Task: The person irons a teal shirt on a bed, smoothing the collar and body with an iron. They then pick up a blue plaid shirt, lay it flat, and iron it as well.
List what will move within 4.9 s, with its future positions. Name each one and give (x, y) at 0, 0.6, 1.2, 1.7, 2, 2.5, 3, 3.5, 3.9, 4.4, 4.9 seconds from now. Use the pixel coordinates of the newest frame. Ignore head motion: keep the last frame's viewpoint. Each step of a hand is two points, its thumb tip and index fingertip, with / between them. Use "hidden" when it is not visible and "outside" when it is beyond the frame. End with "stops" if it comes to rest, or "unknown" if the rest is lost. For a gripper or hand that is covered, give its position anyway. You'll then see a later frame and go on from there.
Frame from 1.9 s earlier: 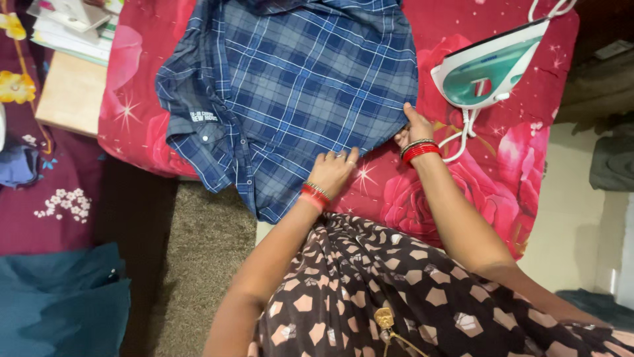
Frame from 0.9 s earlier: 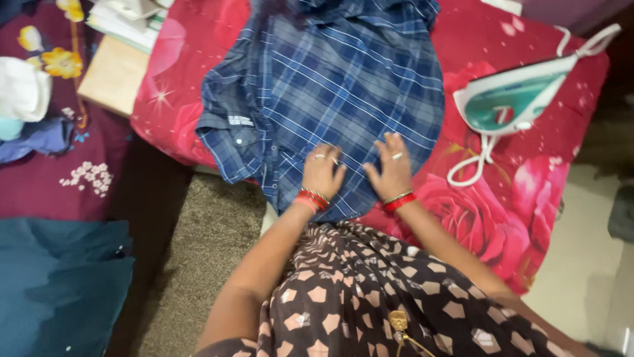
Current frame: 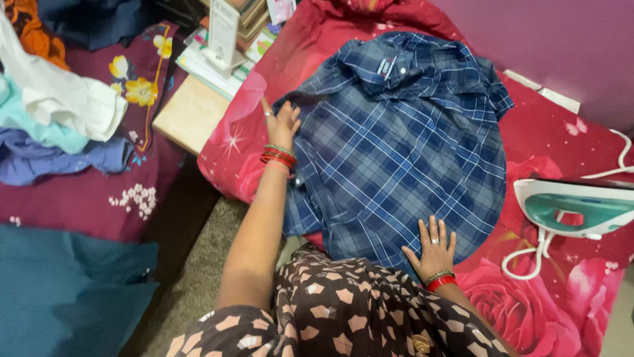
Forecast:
blue plaid shirt: (396, 144) (382, 131) (375, 129) (385, 114) (389, 120) (394, 122) (403, 100) (400, 148) (387, 172) (380, 177) (367, 171)
left hand: (287, 108)/(260, 99) (307, 146)/(287, 141) (322, 103)/(312, 96) (366, 88)/(363, 68) (372, 58)/(368, 53) (376, 50)/(372, 45) (381, 105)/(379, 74) (331, 242)/(337, 228) (333, 252)/(332, 248) (276, 189)/(261, 179) (231, 199)/(225, 196)
right hand: (403, 248)/(422, 223) (387, 112)/(417, 99) (382, 110)/(399, 93) (465, 82)/(472, 73) (480, 114)/(498, 120) (473, 117)/(507, 110) (433, 230)/(458, 224) (405, 272)/(404, 287) (411, 280)/(409, 297) (412, 262)/(424, 256) (362, 247)/(383, 222)

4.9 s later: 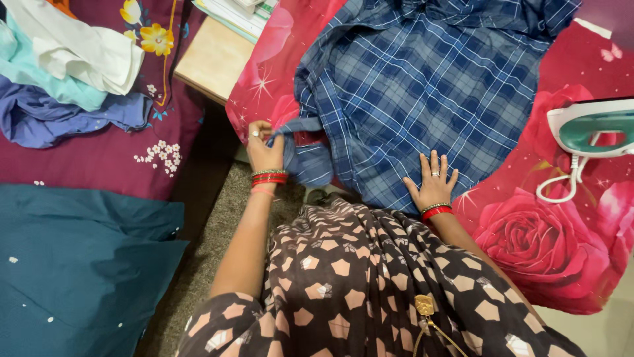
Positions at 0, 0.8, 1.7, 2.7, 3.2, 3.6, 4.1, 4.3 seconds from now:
blue plaid shirt: (424, 89) (431, 101) (436, 98) (464, 89) (464, 89) (445, 74) (451, 62) (443, 59)
teal and white iron: (600, 129) (600, 129) (600, 129) (600, 129) (626, 118) (512, 107) (395, 95) (368, 66)
left hand: (278, 134)/(272, 131) (371, 198)/(377, 185) (376, 160)/(382, 152) (399, 199)/(413, 143) (360, 113)/(350, 92) (320, 66)/(313, 69) (298, 87)/(300, 86) (314, 91)/(310, 98)
right hand: (404, 180)/(424, 156) (476, 207)/(469, 215) (464, 217)/(466, 228) (543, 183)/(556, 188) (611, 139)/(630, 129) (527, 105)/(540, 100) (389, 83)/(408, 74) (357, 50)/(374, 42)

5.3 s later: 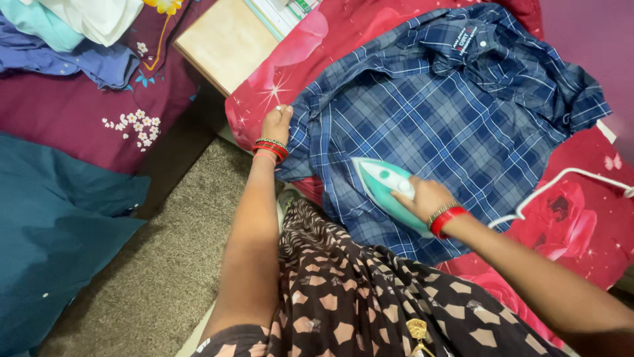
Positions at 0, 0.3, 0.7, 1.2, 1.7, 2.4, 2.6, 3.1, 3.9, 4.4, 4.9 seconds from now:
blue plaid shirt: (436, 129) (437, 129) (430, 133) (429, 133) (428, 131) (418, 112) (417, 108) (413, 100) (416, 109) (418, 111) (417, 117)
teal and white iron: (394, 193) (351, 130) (403, 207) (347, 107) (376, 154) (403, 137) (370, 77) (396, 130) (366, 79) (377, 122) (351, 60)
left hand: (289, 107)/(287, 121) (290, 108)/(288, 120) (291, 108)/(288, 121) (288, 107)/(285, 120) (289, 105)/(287, 119) (288, 98)/(287, 112) (287, 95)/(286, 108) (280, 69)/(272, 71) outside (321, 49)/(288, 22) (295, 48)/(285, 59)
right hand: (392, 193)/(410, 185) (344, 120)/(360, 114) (404, 208)/(421, 200) (335, 93)/(354, 86) (375, 151)/(393, 143) (398, 130)/(418, 128) (364, 69)/(382, 62) (391, 127)/(415, 124) (364, 77)/(385, 72) (377, 123)/(397, 117) (345, 52)/(369, 47)

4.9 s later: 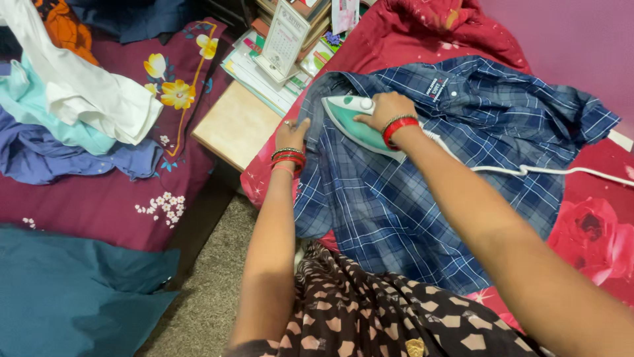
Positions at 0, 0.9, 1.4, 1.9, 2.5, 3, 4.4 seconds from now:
teal and white iron: (363, 124) (367, 189) (391, 105) (415, 187) (415, 177) (408, 146) (461, 191)
left hand: (309, 120)/(300, 129) (301, 155)/(299, 157) (299, 156)/(298, 157) (299, 154)/(298, 163) (372, 106)/(381, 95) (361, 45)/(354, 48) (376, 132)/(365, 103)
right hand: (357, 121)/(379, 112) (369, 196)/(387, 186) (386, 100)/(411, 90) (421, 202)/(437, 184) (416, 186)/(433, 173) (406, 146)/(425, 142) (458, 189)/(481, 189)

